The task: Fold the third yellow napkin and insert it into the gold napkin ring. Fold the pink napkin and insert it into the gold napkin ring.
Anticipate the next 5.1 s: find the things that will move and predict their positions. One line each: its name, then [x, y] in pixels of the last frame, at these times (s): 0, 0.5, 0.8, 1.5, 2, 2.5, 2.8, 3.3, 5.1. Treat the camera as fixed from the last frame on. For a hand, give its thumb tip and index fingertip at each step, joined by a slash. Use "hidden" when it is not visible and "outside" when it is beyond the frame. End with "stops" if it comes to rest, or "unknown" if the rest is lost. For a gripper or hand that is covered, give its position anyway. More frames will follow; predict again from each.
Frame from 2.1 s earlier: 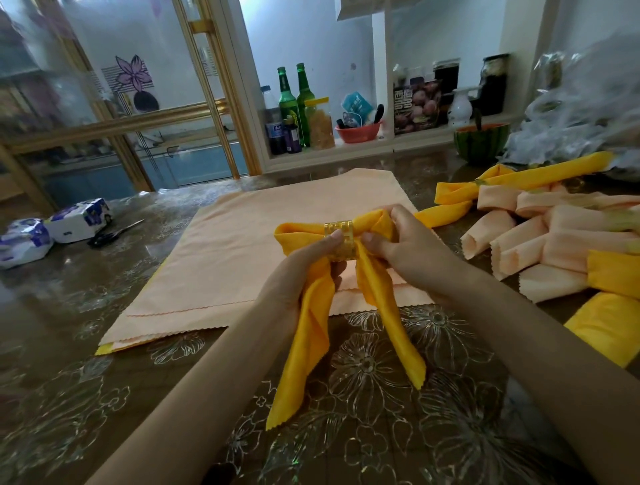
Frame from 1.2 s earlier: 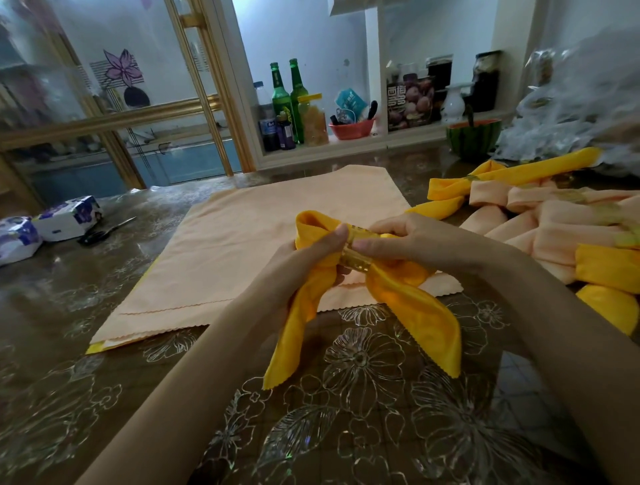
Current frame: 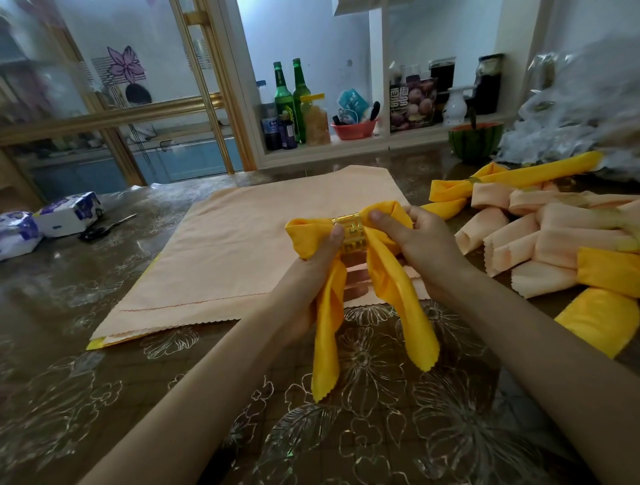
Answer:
yellow napkin bow with gold ring: [350, 243] [331, 218] [324, 215] [319, 217] [335, 225] [341, 223] [328, 226] [176, 209] [65, 269]
left hand: [341, 223]/[365, 235] [317, 205]/[338, 210] [310, 201]/[330, 203] [310, 202]/[325, 203] [324, 209]/[355, 214] [323, 212]/[354, 212] [310, 213]/[340, 218] [148, 191]/[179, 196] [246, 279]/[246, 250]
right hand: [368, 205]/[372, 211] [347, 227]/[345, 221] [357, 244]/[346, 250] [349, 236]/[357, 243] [316, 250]/[333, 225] [327, 255]/[345, 272] [320, 262]/[343, 282] [260, 183]/[259, 226] [303, 232]/[284, 232]

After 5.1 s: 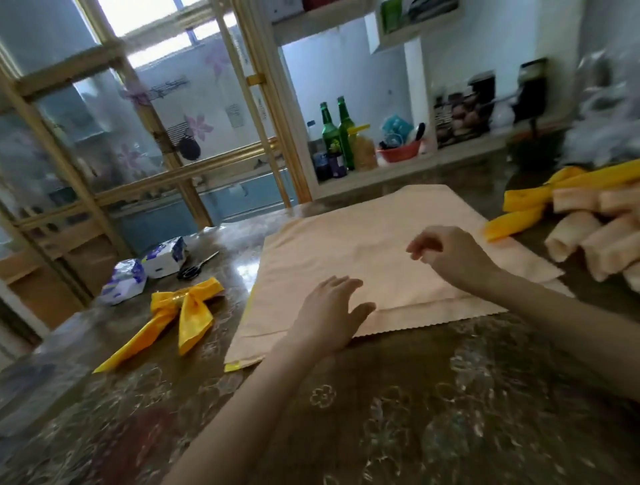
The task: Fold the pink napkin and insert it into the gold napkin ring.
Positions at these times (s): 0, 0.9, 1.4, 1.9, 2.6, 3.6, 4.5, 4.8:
pink cloth napkin: [375, 252] [421, 252] [445, 321] [394, 347] [373, 372] [370, 366] [392, 379] [377, 367]
left hand: [366, 299]/[356, 273] [457, 262]/[455, 270] unknown
right hand: [409, 252]/[392, 254] [537, 266]/[509, 216] [550, 332]/[551, 335] [460, 268]/[459, 243] [578, 319]/[533, 313] [451, 380]/[415, 371] [393, 312]/[407, 294] [383, 292]/[401, 297]

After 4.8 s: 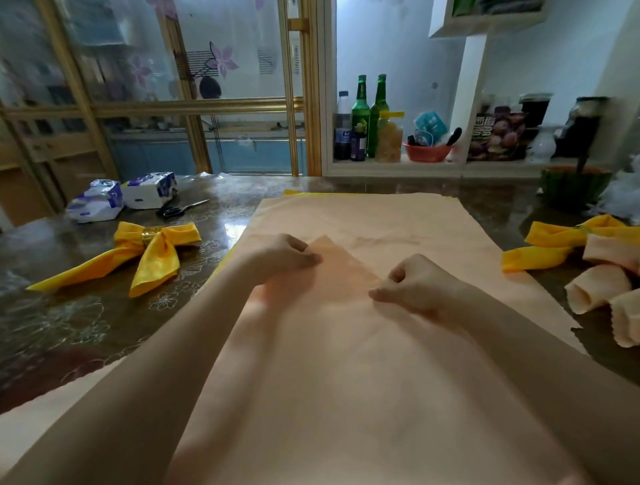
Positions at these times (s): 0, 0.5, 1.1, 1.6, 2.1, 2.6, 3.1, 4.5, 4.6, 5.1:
pink cloth napkin: [335, 370] [340, 360] [338, 359] [318, 363] [300, 360] [309, 356] [301, 338] [296, 376] [296, 377] [301, 367]
left hand: [321, 257]/[304, 264] [292, 249]/[283, 248] [407, 427]/[373, 322] [383, 398]/[366, 327] [14, 442]/outside [275, 270]/[269, 252] [273, 258]/[276, 254] [287, 276]/[284, 270] [289, 279]/[287, 271] [277, 273]/[282, 271]
right hand: [366, 292]/[384, 301] [397, 296]/[405, 293] [413, 389]/[401, 336] [372, 372]/[355, 325] [322, 395]/[325, 336] [341, 285]/[342, 267] [319, 268]/[318, 265] [310, 275]/[303, 284] [306, 272]/[303, 284] [317, 279]/[314, 276]

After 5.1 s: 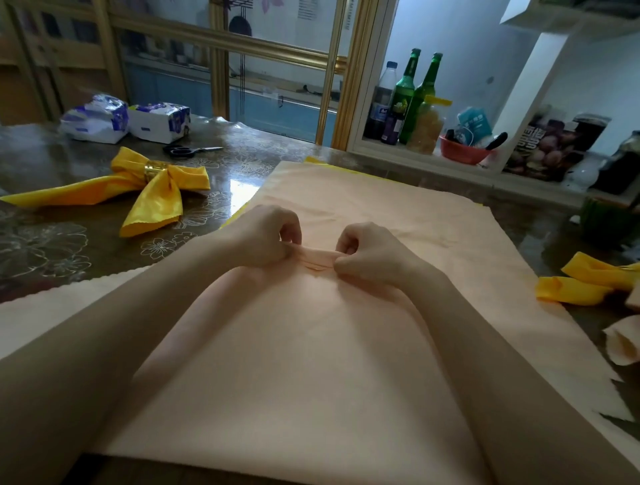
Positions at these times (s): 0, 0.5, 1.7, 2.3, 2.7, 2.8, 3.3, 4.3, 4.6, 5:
pink cloth napkin: [300, 355] [301, 361] [310, 361] [306, 366] [299, 367] [300, 371] [309, 370] [305, 368] [317, 379] [303, 392]
left hand: [292, 245]/[299, 244] [300, 261]/[294, 258] [302, 270]/[287, 260] [286, 269]/[288, 271] [304, 281]/[290, 280] [304, 281]/[293, 274] [292, 284]/[295, 282] [294, 301]/[285, 293] [282, 310]/[280, 298] [298, 316]/[287, 306]
right hand: [337, 262]/[335, 259] [325, 258]/[323, 262] [301, 284]/[315, 256] [371, 287]/[364, 282] [330, 292]/[336, 262] [304, 313]/[315, 269] [372, 299]/[368, 297] [364, 315]/[359, 289] [384, 332]/[381, 324] [328, 324]/[329, 299]

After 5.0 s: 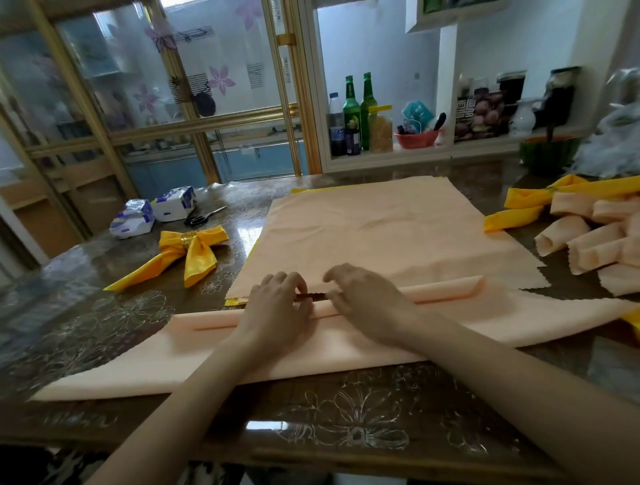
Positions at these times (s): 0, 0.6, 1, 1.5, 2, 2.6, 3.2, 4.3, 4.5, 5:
pink cloth napkin: [330, 337] [336, 333] [335, 344] [337, 344] [342, 360] [349, 377] [342, 375] [378, 279] [375, 286] [377, 281]
left hand: [311, 292]/[304, 291] [294, 311]/[291, 308] [304, 313]/[302, 309] [299, 327]/[304, 316] [315, 350]/[303, 351] [333, 395]/[335, 379] [346, 369]/[348, 360] [323, 304]/[301, 302] [298, 322]/[276, 319] [318, 298]/[319, 302]
right hand: [329, 289]/[328, 277] [369, 300]/[364, 296] [354, 310]/[354, 306] [370, 317]/[364, 313] [370, 348]/[375, 346] [388, 423]/[352, 344] [475, 346]/[466, 343] [479, 271]/[477, 257] [483, 276]/[482, 266] [414, 306]/[419, 300]

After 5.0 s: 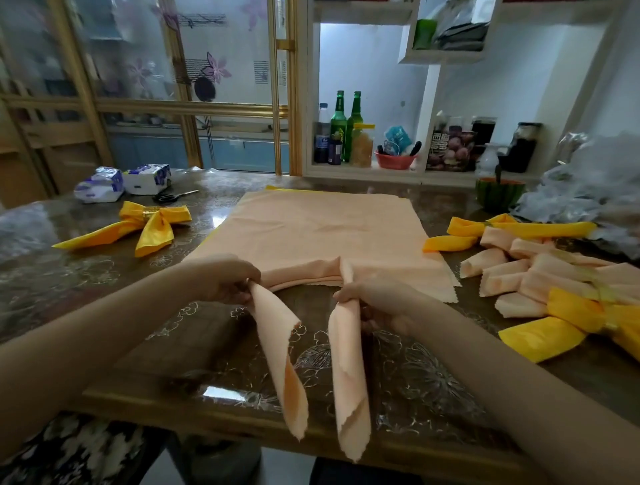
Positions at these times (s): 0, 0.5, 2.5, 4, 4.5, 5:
pink cloth napkin: [308, 275] [321, 311] [416, 264] [361, 269] [351, 277] [358, 290]
left hand: [255, 283]/[254, 287] [315, 288]/[288, 272] [430, 252]/[424, 241] unknown
right hand: [334, 300]/[339, 296] [325, 300]/[323, 316] [427, 248]/[430, 233] [399, 257]/[396, 267] [356, 273]/[363, 268] [394, 260]/[385, 267]

